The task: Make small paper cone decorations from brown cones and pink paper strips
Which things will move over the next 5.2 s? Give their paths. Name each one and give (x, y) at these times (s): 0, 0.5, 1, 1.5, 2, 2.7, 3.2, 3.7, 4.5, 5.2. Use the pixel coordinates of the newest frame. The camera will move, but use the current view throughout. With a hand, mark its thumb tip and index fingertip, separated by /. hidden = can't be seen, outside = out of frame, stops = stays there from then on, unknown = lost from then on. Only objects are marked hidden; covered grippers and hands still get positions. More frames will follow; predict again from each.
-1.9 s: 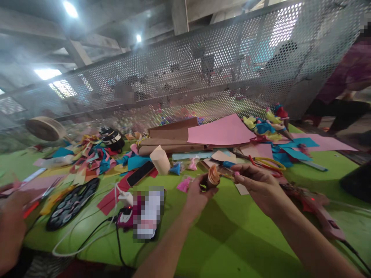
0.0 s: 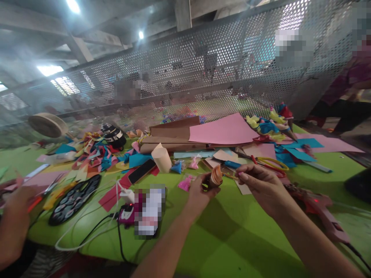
brown paper cone with orange swirl top: (214, 178) (219, 183) (222, 186) (226, 188) (226, 187) (226, 188) (225, 188) stops
small pink bead: (237, 174) (240, 173) (236, 174) (236, 178) (235, 179) (233, 179) (232, 178) (227, 178) stops
left hand: (219, 190)/(214, 176) (223, 195)/(218, 177) (226, 199)/(222, 180) (229, 201)/(224, 181) (230, 201)/(225, 180) (232, 203)/(226, 181) (231, 204)/(227, 178) (226, 187)/(230, 183) stops
right hand: (242, 174)/(239, 172) (239, 174)/(238, 169) (238, 174)/(236, 171) (237, 176)/(236, 171) (235, 176)/(235, 173) (234, 177)/(234, 172) (233, 177)/(233, 174) (229, 178)/(227, 177) (228, 178)/(226, 177) (229, 179)/(230, 178)

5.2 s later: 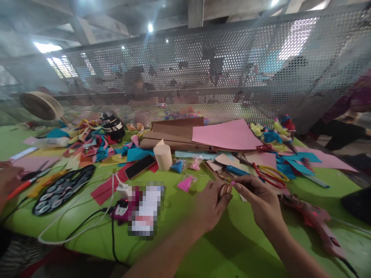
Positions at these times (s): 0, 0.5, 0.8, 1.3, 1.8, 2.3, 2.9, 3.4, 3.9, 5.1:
brown paper cone with orange swirl top: (225, 191) (225, 191) (225, 190) (225, 191) (227, 192) (226, 191) (226, 193) (224, 191) (216, 183) (228, 183)
small pink bead: (232, 183) (233, 183) (232, 182) (233, 183) (235, 184) (235, 183) (234, 183) (233, 184) (219, 173) (246, 174)
left hand: (231, 193)/(229, 187) (232, 194)/(232, 188) (232, 193)/(231, 188) (232, 193)/(234, 190) (234, 194)/(235, 189) (232, 194)/(234, 187) (235, 199)/(228, 182) (234, 197)/(227, 181) (222, 185)/(219, 176) (226, 192)/(223, 179)
right hand: (234, 183)/(234, 183) (234, 183)/(232, 184) (235, 184)/(232, 177) (235, 183)/(230, 177) (236, 184)/(233, 178) (236, 184)/(231, 176) (234, 185)/(233, 186) (236, 183)/(232, 181) (232, 181)/(228, 176) (224, 191)/(223, 179)

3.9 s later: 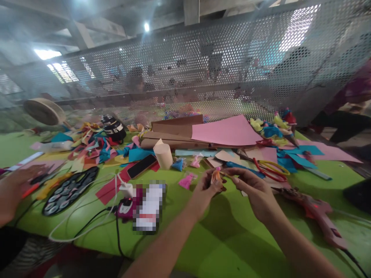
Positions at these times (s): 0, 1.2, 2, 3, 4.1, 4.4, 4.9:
brown paper cone with orange swirl top: (216, 179) (227, 178) (230, 182) (231, 183) (231, 182) (231, 184) (231, 186)
small pink bead: (218, 169) (245, 169) (237, 168) (246, 168) (248, 171) (251, 173) (253, 174)
left hand: (221, 181)/(219, 172) (226, 188)/(222, 175) (225, 195)/(228, 189) (224, 196)/(224, 192) (222, 192)/(223, 179) (224, 193)/(224, 179) (226, 195)/(227, 179)
right hand: (231, 177)/(228, 172) (224, 186)/(223, 175) (250, 179)/(240, 177) (246, 177)/(240, 179) (245, 178)/(239, 172) (243, 178)/(240, 177) (242, 179)/(241, 178)

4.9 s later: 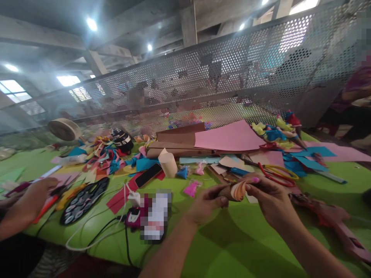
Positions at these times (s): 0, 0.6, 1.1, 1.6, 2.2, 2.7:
brown paper cone with orange swirl top: (234, 192) (235, 189) (233, 190) (230, 197) (232, 207) (229, 205)
small pink bead: (255, 180) (254, 177) (257, 182) (256, 196) (262, 214) (253, 210)
left hand: (229, 202)/(231, 186) (231, 199)/(230, 183) (224, 196)/(227, 185) (221, 197)/(225, 188) (221, 208)/(227, 196) (217, 207)/(224, 196)
right hand: (244, 185)/(244, 184) (246, 182)/(242, 173) (246, 185)/(243, 182) (244, 194)/(240, 194) (245, 212)/(238, 204) (247, 211)/(239, 205)

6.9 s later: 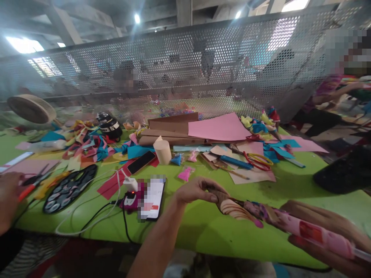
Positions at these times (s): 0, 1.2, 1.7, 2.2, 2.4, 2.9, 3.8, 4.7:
small pink bead: (259, 224) (258, 222) (255, 215) (255, 217) (256, 221) (256, 227) (260, 215) (263, 216)
pink hot glue gun: (301, 229) (306, 227) (303, 181) (296, 191) (302, 192) stops
left hand: (219, 204)/(226, 196) (219, 204)/(225, 195) (218, 199)/(227, 188) (218, 199)/(226, 193) (218, 202)/(226, 195) (217, 207)/(225, 199) (222, 204)/(222, 192) (223, 206)/(224, 194)
right hand: (283, 228)/(286, 236) (293, 232)/(280, 226) (297, 188)/(299, 209) (293, 194)/(304, 207) (299, 194)/(299, 196) (244, 215)/(233, 198) (240, 201)/(234, 200) (237, 203)/(232, 203)

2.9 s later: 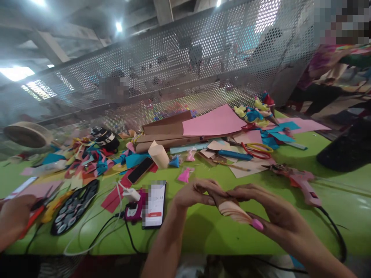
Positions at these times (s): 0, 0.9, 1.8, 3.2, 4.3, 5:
brown paper cone with orange swirl top: (228, 208) (231, 201) stops
small pink bead: (257, 225) (261, 211) (263, 211) (263, 210) (266, 208) (265, 205)
left hand: (216, 208)/(225, 197) (221, 204)/(222, 190) (222, 206)/(224, 192) (224, 207)/(225, 192) (223, 204)/(224, 192) (223, 202)/(225, 191)
right hand: (242, 215)/(230, 198) (237, 199)/(232, 199) (234, 202)/(230, 202) (236, 202)/(233, 176) (234, 198)/(227, 177) (236, 197)/(227, 174)

